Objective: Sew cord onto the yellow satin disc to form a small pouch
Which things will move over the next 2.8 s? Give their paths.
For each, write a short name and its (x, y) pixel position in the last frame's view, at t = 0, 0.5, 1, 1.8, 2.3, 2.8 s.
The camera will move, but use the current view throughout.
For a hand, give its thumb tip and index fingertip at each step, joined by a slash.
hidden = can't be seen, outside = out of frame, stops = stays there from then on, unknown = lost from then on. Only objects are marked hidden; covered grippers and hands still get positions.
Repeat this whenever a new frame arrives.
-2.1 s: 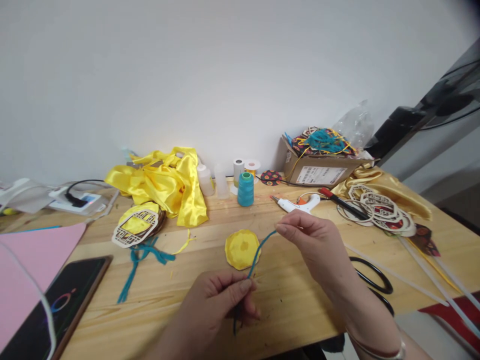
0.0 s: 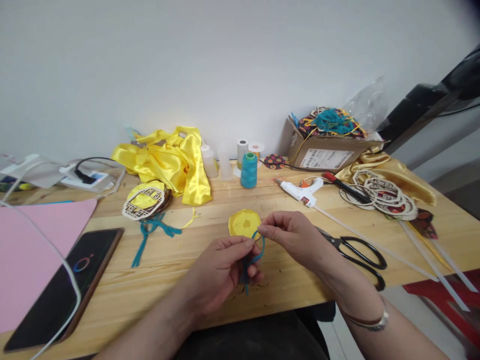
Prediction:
teal cord strip: (253, 255) (255, 259) (257, 250) (254, 255) (246, 255) (249, 230)
left hand: (257, 240)/(263, 252) (263, 245)/(267, 260) (264, 252)/(264, 264) (241, 230)/(254, 239) (255, 237)/(262, 253) (248, 232)/(253, 244)
right hand: (259, 226)/(259, 236) (263, 233)/(263, 240) (266, 222)/(269, 231) (263, 238)/(259, 244) (257, 233)/(256, 239) (257, 219)/(251, 223)

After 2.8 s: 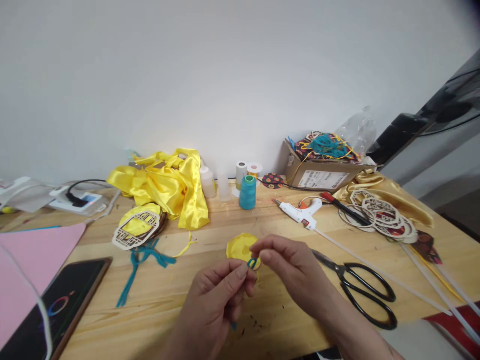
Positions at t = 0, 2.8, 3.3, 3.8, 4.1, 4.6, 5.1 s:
teal cord strip: (251, 265) hidden hidden (250, 257) (226, 230) (275, 296) (237, 297)
white spool of yellow cord: (254, 172) (254, 172) (251, 177) (269, 179) (291, 194) (296, 208) (259, 202)
length of thin yellow cord: hidden hidden hidden hidden hidden (286, 285) (232, 292)
right hand: (259, 252)/(253, 256) (258, 172)/(250, 164) (257, 177)/(245, 167) (278, 179)/(269, 161) (314, 195)/(290, 169) (339, 225)/(303, 164) (263, 206)/(253, 185)

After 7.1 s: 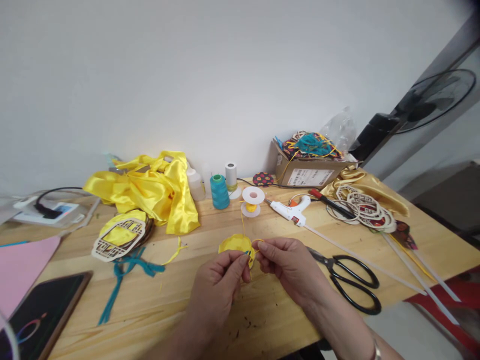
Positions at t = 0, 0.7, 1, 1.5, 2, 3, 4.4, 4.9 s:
teal cord strip: (247, 254) (238, 247) (236, 247) (226, 302) (226, 310) (227, 311) hidden (242, 260)
length of thin yellow cord: (253, 252) (255, 248) (248, 250) (248, 251) (246, 252) (246, 247) (245, 261) (246, 262)
left hand: (249, 255)/(248, 275) (238, 248)/(244, 258) (235, 244)/(238, 249) (242, 250)/(244, 259) (250, 261)/(251, 267) (251, 260)/(249, 268) (251, 260)/(255, 264) (251, 260)/(254, 263)
right hand: (256, 244)/(254, 255) (259, 238)/(264, 249) (253, 249)/(255, 256) (249, 247)/(252, 256) (243, 250)/(246, 258) (246, 241)/(243, 250) (240, 257)/(243, 266) (243, 254)/(245, 259)

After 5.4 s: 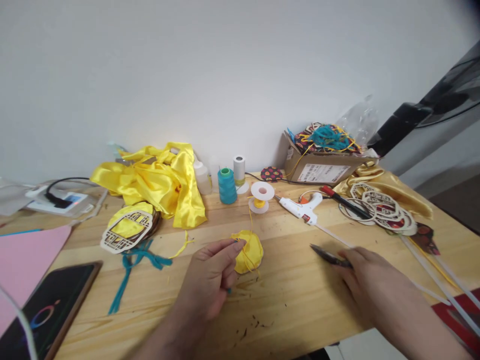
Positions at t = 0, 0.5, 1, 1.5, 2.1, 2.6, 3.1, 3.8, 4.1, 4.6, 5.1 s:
teal cord strip: (229, 290) (226, 289) (228, 262) (231, 239) (233, 240) (234, 241) (226, 235) (229, 254) (231, 263) (234, 280) (234, 283)
black scissors: (347, 265) (350, 277) (272, 316) (271, 297) (272, 293) (275, 296) (306, 279) (350, 262) stops
length of thin yellow cord: (240, 240) (237, 239) (227, 235) (229, 238) (231, 241) (231, 242) (223, 235) (228, 235) (235, 237) (234, 224) (235, 230)
left hand: (245, 242)/(241, 250) (242, 240)/(240, 245) (236, 238)/(235, 241) (238, 244)/(240, 246) (240, 246)/(239, 246) (241, 249)/(240, 247) (235, 239)/(234, 242) (237, 239)/(235, 243) (241, 241)/(238, 248) (238, 225)/(229, 238) (237, 233)/(226, 247)
right hand: (337, 265)/(337, 265) (363, 289)/(352, 273) (291, 289)/outside (289, 265)/(253, 338) (290, 259)/(258, 332) (290, 261)/(263, 330) (289, 280)/(300, 291) (275, 270)/(268, 270) (320, 228)/(311, 224) (242, 235)/(234, 225) (250, 244)/(239, 236)

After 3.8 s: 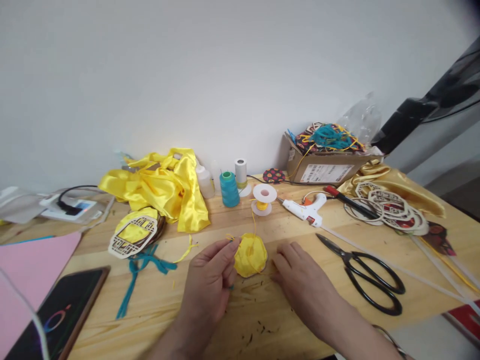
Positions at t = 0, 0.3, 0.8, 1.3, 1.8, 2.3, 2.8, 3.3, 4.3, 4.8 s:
teal cord strip: (232, 257) (234, 266) (237, 284) (238, 286) (237, 287) (230, 244) (231, 245) (229, 244) (231, 247) (240, 240)
length of thin yellow cord: (231, 238) (238, 239) (237, 227) (237, 232) (240, 234) (252, 225) (247, 233) (246, 237) (243, 241) (245, 242)
left hand: (240, 241)/(238, 245) (244, 244)/(241, 251) (240, 228)/(232, 241) (240, 236)/(229, 250) (239, 234)/(234, 246) (228, 232)/(235, 243) (231, 231)/(239, 254) (225, 231)/(236, 251) (227, 231)/(237, 255) (238, 236)/(242, 262)
right hand: (279, 272)/(273, 272) (324, 229)/(315, 225) (244, 237)/(236, 227) (252, 247)/(241, 239) (252, 244)/(243, 241) (263, 230)/(261, 234) (257, 234)/(256, 243) (254, 244)/(255, 256) (249, 246)/(252, 258) (251, 248)/(250, 257)

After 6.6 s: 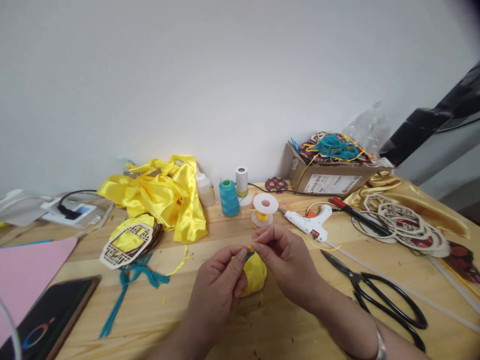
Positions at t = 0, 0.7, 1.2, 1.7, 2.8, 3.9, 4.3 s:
right hand: (255, 244)/(258, 246) (254, 246)/(253, 250) (252, 246)/(248, 245) (254, 245)/(253, 251) (254, 240)/(251, 241) (251, 251)/(249, 254) (256, 248)/(251, 256)

